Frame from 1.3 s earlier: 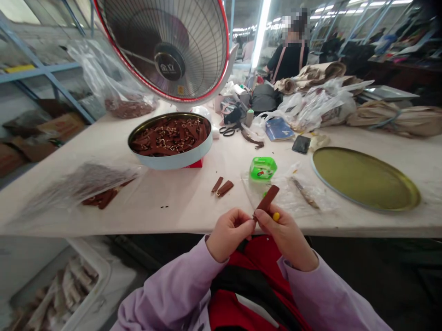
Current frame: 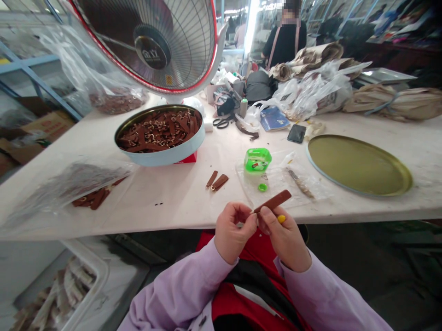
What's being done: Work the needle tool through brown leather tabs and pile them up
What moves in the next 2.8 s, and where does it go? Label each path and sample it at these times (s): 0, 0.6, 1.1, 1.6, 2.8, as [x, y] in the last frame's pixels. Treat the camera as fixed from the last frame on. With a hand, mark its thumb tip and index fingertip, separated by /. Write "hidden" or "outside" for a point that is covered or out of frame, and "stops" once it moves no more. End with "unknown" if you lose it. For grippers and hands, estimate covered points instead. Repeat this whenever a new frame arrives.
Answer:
yellow-handled needle tool: [280, 219] [276, 222] [283, 200] [290, 179] [279, 215]
brown leather tab: [274, 201] [276, 206] [262, 193] [252, 180] [268, 199]
left hand: [254, 216]/[248, 214] [257, 219]/[253, 216] [251, 204]/[251, 209] [246, 190]/[246, 194] [253, 214]/[251, 217]
right hand: [262, 209]/[262, 222] [255, 214]/[254, 219] [272, 190]/[266, 198] [290, 170]/[281, 178] [257, 212]/[254, 212]

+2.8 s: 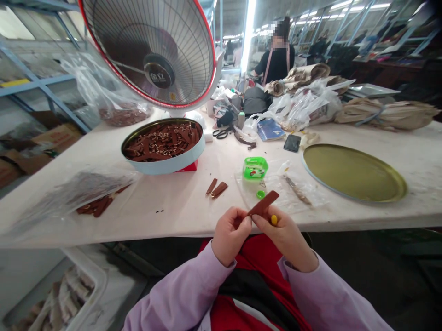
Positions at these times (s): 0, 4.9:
yellow-handled needle tool: [274, 219] [237, 194]
left hand: [250, 218]/[248, 221] [201, 166]/[201, 165]
right hand: [253, 216]/[251, 216] [219, 195]/[217, 192]

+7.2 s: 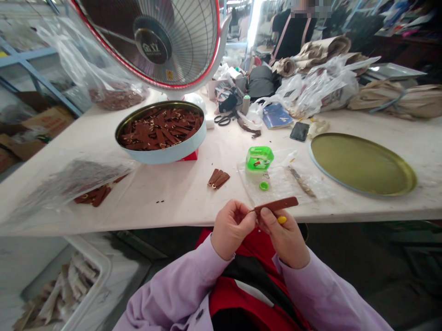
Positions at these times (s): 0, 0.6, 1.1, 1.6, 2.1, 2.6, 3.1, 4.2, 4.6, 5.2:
yellow-handled needle tool: [281, 220] [271, 201] [294, 179] [302, 183] [317, 198] [278, 210] [267, 198] [272, 211] [297, 234] [319, 257]
brown leather tab: [277, 205] [264, 192] [255, 180] [261, 180] [263, 189] [267, 194] [232, 177] hidden hidden hidden
brown leather tab: hidden hidden hidden hidden hidden hidden hidden hidden [271, 200] [314, 233]
left hand: [258, 213]/[248, 216] [251, 205]/[249, 210] [247, 188]/[245, 192] [253, 190]/[250, 194] [251, 202]/[249, 206] [253, 208]/[251, 212] [226, 187]/[226, 189] [158, 138]/[155, 141] [266, 214]/[259, 218] [288, 260]/[276, 261]
right hand: [261, 210]/[255, 218] [258, 197]/[260, 204] [297, 168]/[284, 175] [315, 169]/[296, 177] [338, 184]/[309, 193] [256, 206]/[254, 206] [252, 193]/[249, 191] [254, 206]/[248, 207] [272, 232]/[260, 223] [293, 248]/[285, 248]

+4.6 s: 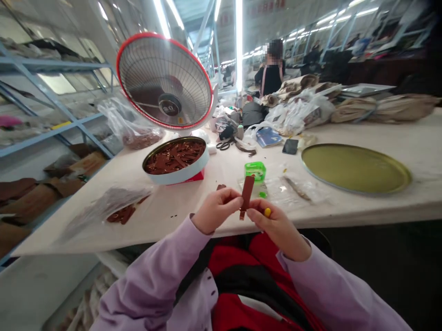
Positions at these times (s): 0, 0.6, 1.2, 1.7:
yellow-handled needle tool: [267, 212] [283, 226] [275, 232] [248, 239]
brown leather tab: [247, 191] [277, 210] [266, 215] [241, 222]
left hand: [244, 201]/[243, 206] [262, 231]/[257, 236] [255, 244]/[256, 245] [235, 250]/[231, 243]
right hand: [248, 211]/[244, 210] [263, 221]/[262, 225] [256, 228]/[258, 235] [230, 235]/[235, 237]

